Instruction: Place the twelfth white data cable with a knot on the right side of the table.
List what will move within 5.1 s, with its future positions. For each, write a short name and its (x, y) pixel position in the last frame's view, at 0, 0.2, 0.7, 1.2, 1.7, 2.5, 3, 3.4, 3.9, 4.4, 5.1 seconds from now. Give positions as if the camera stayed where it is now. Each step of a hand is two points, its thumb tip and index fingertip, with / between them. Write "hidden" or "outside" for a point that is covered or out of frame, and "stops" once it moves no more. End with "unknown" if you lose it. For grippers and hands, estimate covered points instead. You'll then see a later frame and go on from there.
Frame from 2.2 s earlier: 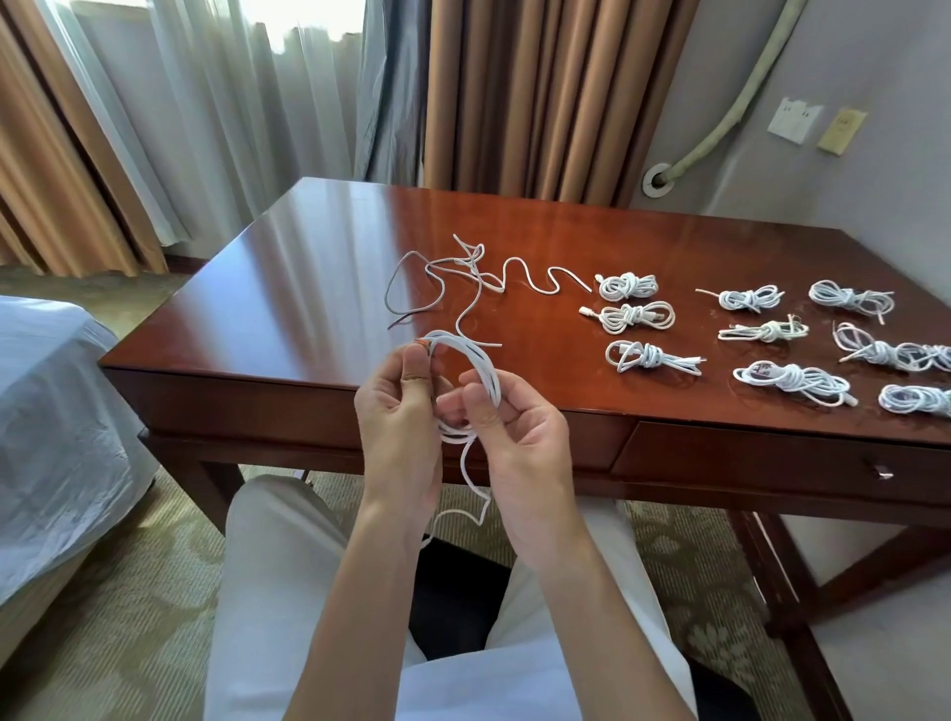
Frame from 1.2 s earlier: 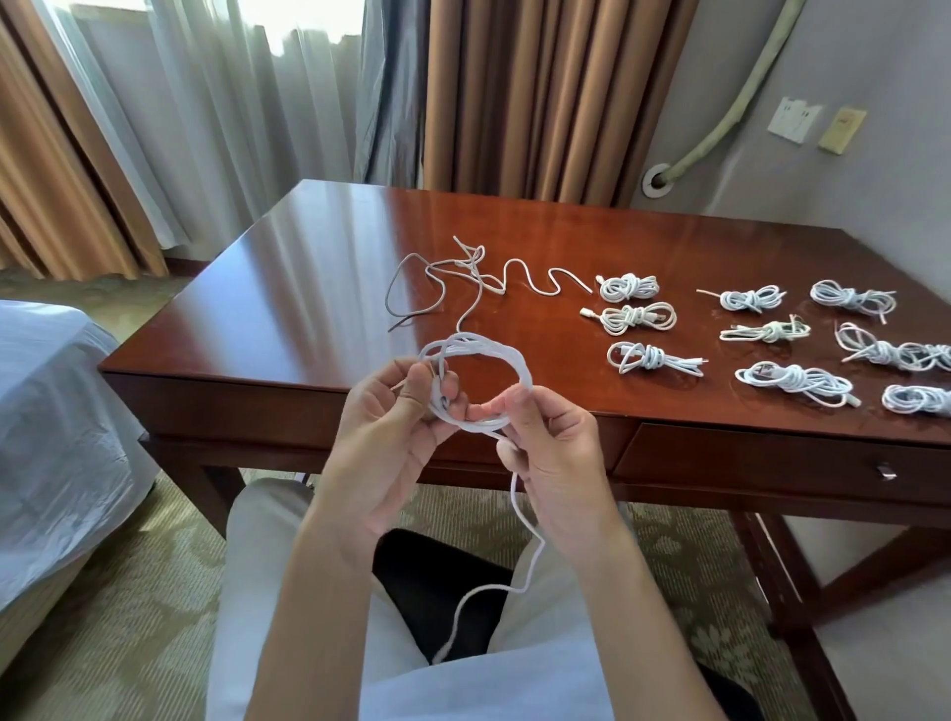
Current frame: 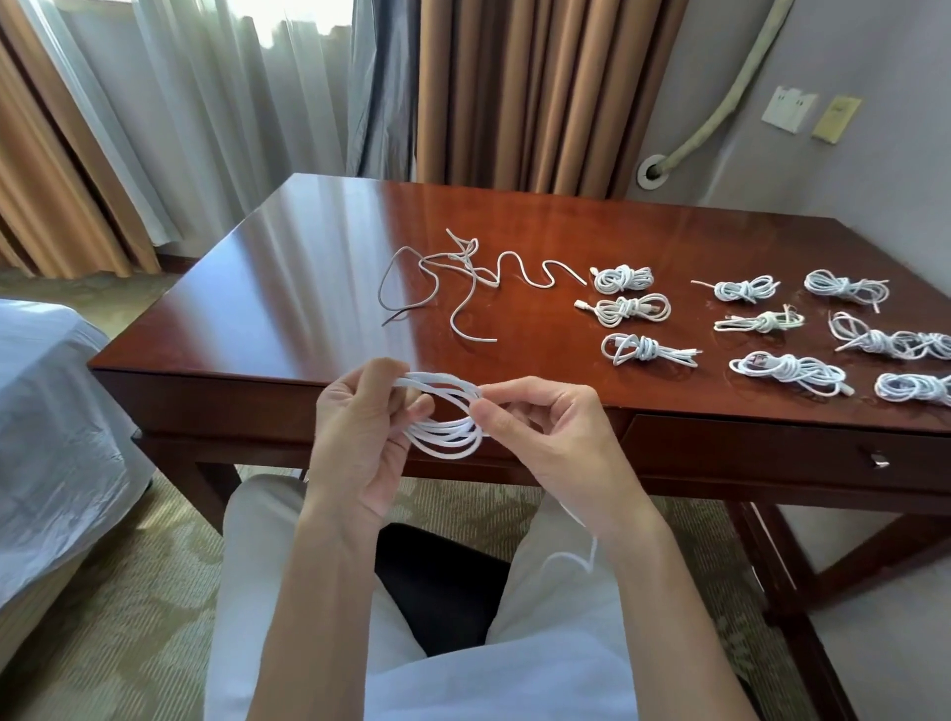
white data cable: (441, 416) (420, 397) (473, 448) (477, 437) (474, 415) (447, 430) (488, 431) (447, 380) (494, 450) (459, 377) (504, 447)
left hand: (410, 364)/(390, 395) (379, 364)/(352, 395) (456, 400)/(436, 419) (460, 388)/(439, 426) (448, 370)/(423, 410) (429, 381)/(417, 429) (468, 394)/(447, 436) (393, 359)/(425, 395) (470, 392)/(468, 440) (408, 365)/(440, 396) (482, 402)/(455, 445)
right hand: (478, 402)/(471, 401) (459, 430)/(447, 451) (458, 417)/(467, 419) (478, 376)/(487, 405) (473, 393)/(462, 408) (465, 448)/(453, 470) (501, 416)/(487, 414) (457, 418)/(438, 437) (494, 400)/(505, 410) (473, 409)/(451, 405) (502, 405)/(502, 403)

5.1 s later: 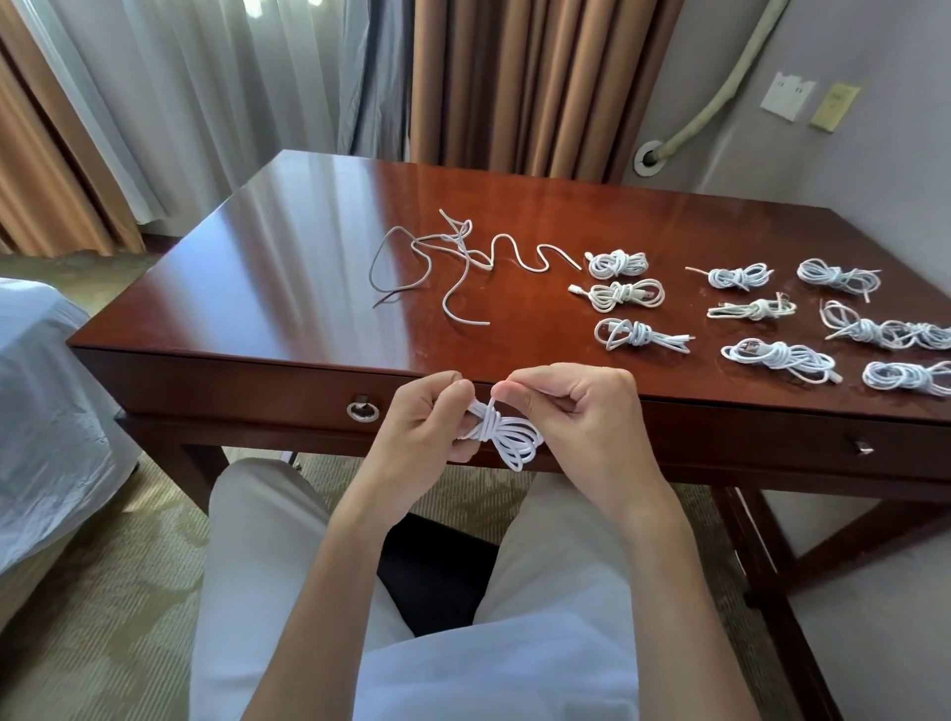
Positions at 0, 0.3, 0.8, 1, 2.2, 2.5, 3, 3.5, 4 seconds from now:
white data cable: (496, 430) (497, 425) (498, 417) (508, 413) (481, 421) (437, 371) (454, 382) (453, 392) (475, 418)
left hand: (474, 384)/(447, 427) (471, 381)/(457, 430) (467, 373)/(470, 421) (468, 379)/(481, 409) (446, 387)/(472, 409) (394, 357)/(428, 365) (421, 376)/(434, 381) (427, 377)/(438, 385) (457, 386)/(465, 408)
right hand: (495, 386)/(494, 385) (502, 382)/(492, 404) (505, 374)/(493, 402) (506, 382)/(489, 407) (484, 385)/(471, 402) (447, 390)/(423, 411) (444, 375)/(463, 449) (462, 391)/(468, 415) (478, 374)/(482, 369)

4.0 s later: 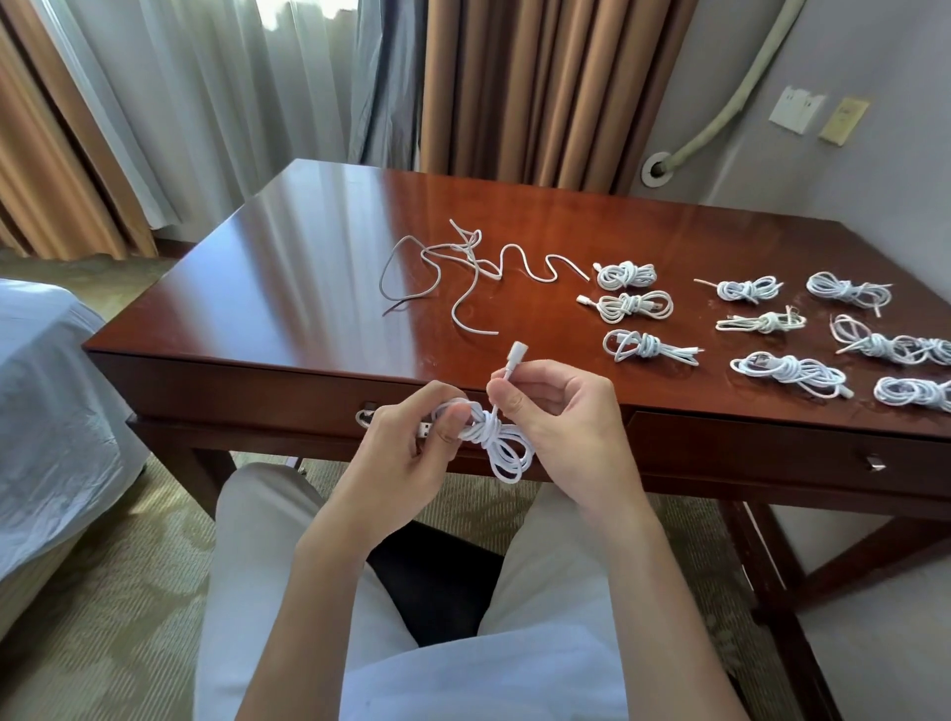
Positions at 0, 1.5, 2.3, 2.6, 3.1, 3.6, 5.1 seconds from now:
white data cable: (484, 428) (450, 449) (429, 406) (447, 386) (526, 354) (642, 290) (947, 306)
left hand: (467, 396)/(474, 418) (440, 384)/(449, 395) (434, 363)/(428, 374) (438, 363)/(465, 383) (502, 336)/(542, 352) (623, 277)/(591, 301) (926, 296)/(912, 300)
right hand: (488, 385)/(491, 380) (473, 420)/(470, 402) (429, 391)/(437, 381) (454, 390)/(461, 366) (543, 360)/(530, 362) (633, 300)/(646, 292) outside

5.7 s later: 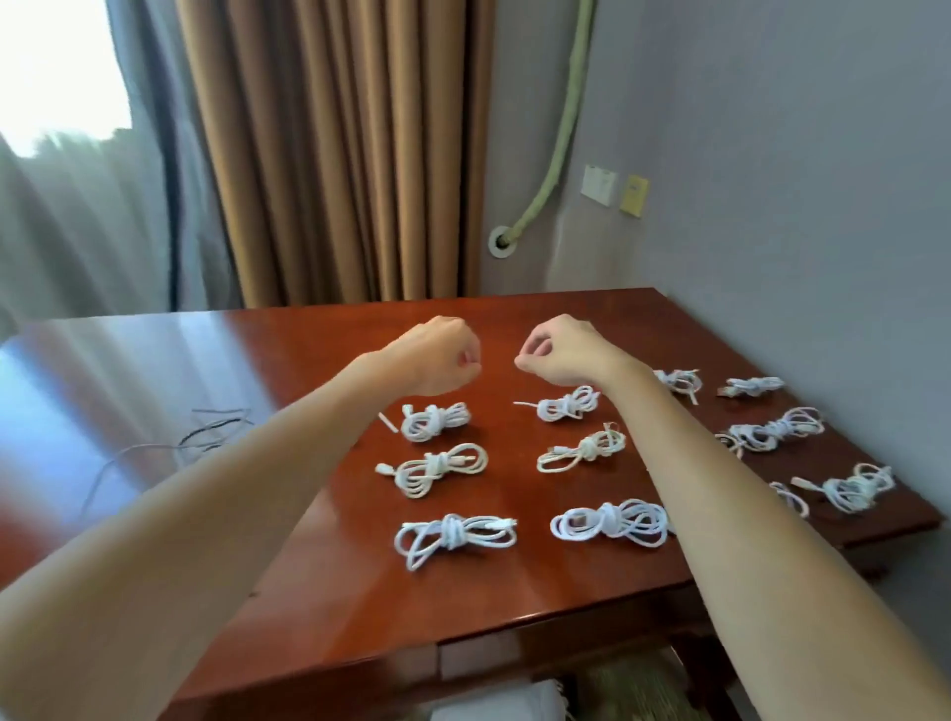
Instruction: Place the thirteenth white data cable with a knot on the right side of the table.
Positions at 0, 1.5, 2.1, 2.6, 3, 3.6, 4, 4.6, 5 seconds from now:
white data cable: (201, 439) (47, 685) (261, 674) outside outside outside outside outside outside
left hand: (475, 366)/(472, 375) (28, 486)/(45, 525) (129, 556)/(143, 535) (165, 702)/(181, 691) (166, 720)/(154, 679) outside outside outside outside
right hand: (515, 358)/(519, 360) (115, 554)/(120, 503) (283, 594)/(254, 635) (202, 681)/(166, 719) (210, 700)/(207, 716) outside outside outside outside

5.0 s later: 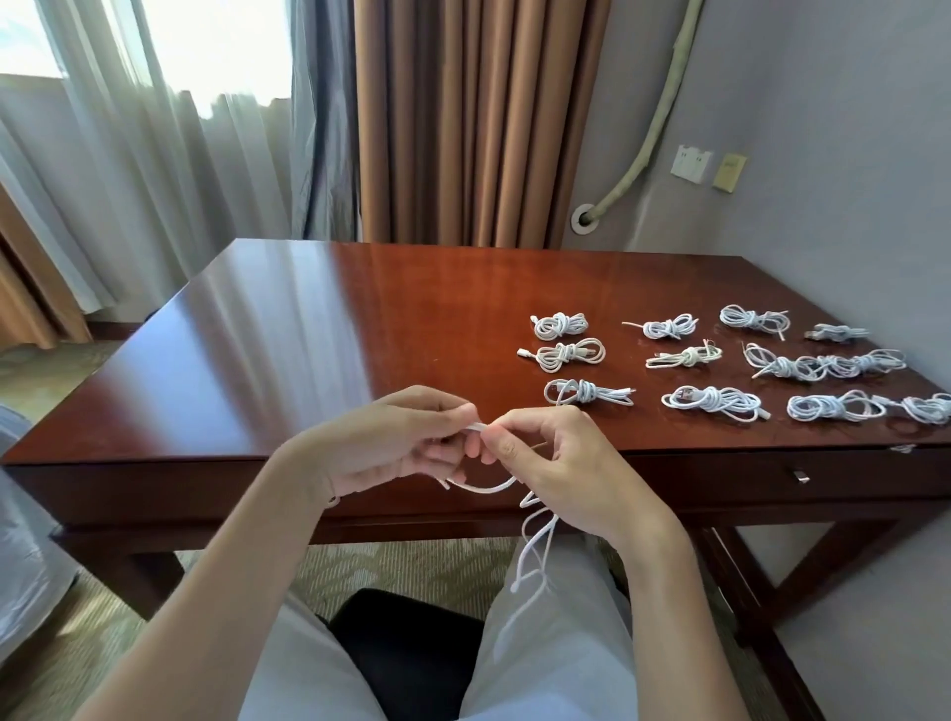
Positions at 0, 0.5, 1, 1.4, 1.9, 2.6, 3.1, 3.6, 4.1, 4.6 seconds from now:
white data cable: (490, 473) (464, 391) (457, 384) (469, 403) (470, 473) (488, 440) (475, 445) (491, 432) (484, 478) (480, 423)
left hand: (483, 410)/(479, 455) (412, 344)/(416, 366) (414, 357)/(413, 365) (444, 400)/(454, 418) (482, 390)/(463, 438) (473, 365)/(450, 419) (472, 388)/(461, 448) (475, 389)/(481, 424) (474, 422)/(468, 468) (457, 382)/(471, 415)
right hand: (484, 426)/(474, 458) (481, 404)/(468, 396) (473, 381)/(454, 387) (497, 383)/(479, 383) (477, 417)/(463, 406) (503, 395)/(478, 428) (483, 424)/(457, 449) (510, 393)/(490, 422) (488, 421)/(471, 420) (494, 400)/(481, 374)

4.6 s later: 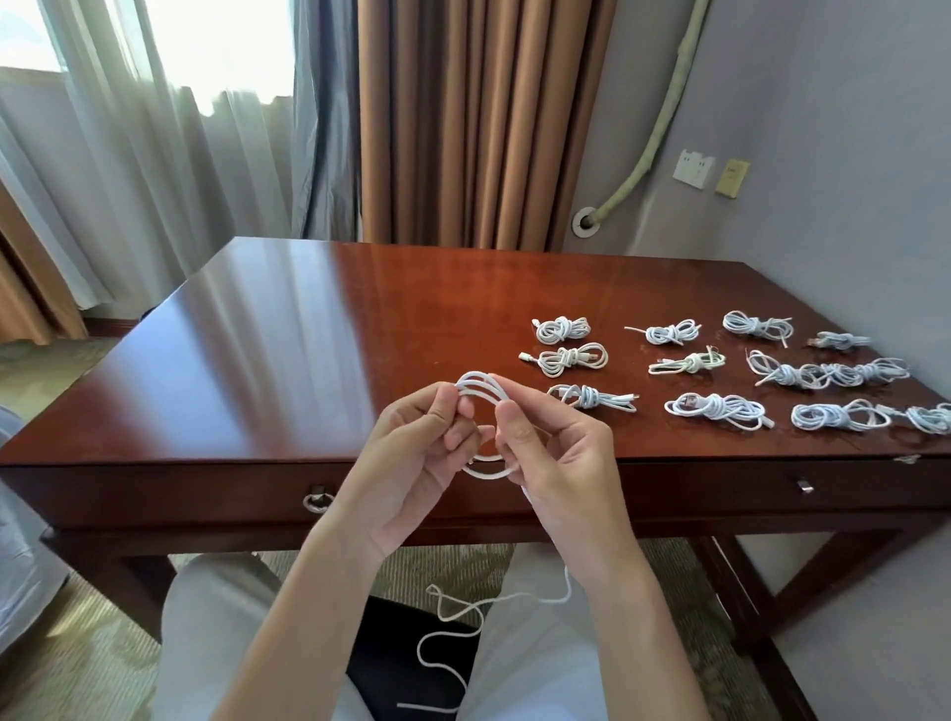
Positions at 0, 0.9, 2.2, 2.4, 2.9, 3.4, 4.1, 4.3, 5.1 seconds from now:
white data cable: (484, 431) (513, 484) (493, 423) (501, 420) (515, 458) (506, 493) (504, 471) (490, 446) (498, 488)
left hand: (461, 388)/(475, 422) (521, 412)/(499, 465) (438, 375)/(460, 415) (445, 376)/(470, 417) (472, 405)/(485, 441) (499, 427)/(499, 456) (470, 404)/(467, 462) (438, 393)/(452, 440) (465, 470)/(498, 497)
right hand: (499, 408)/(486, 381) (515, 446)/(505, 422) (518, 425)/(494, 436) (535, 419)/(500, 422) (542, 429)/(504, 447) (521, 462)/(492, 484) (532, 431)/(498, 465) (519, 440)/(474, 459) (522, 447)/(489, 444)

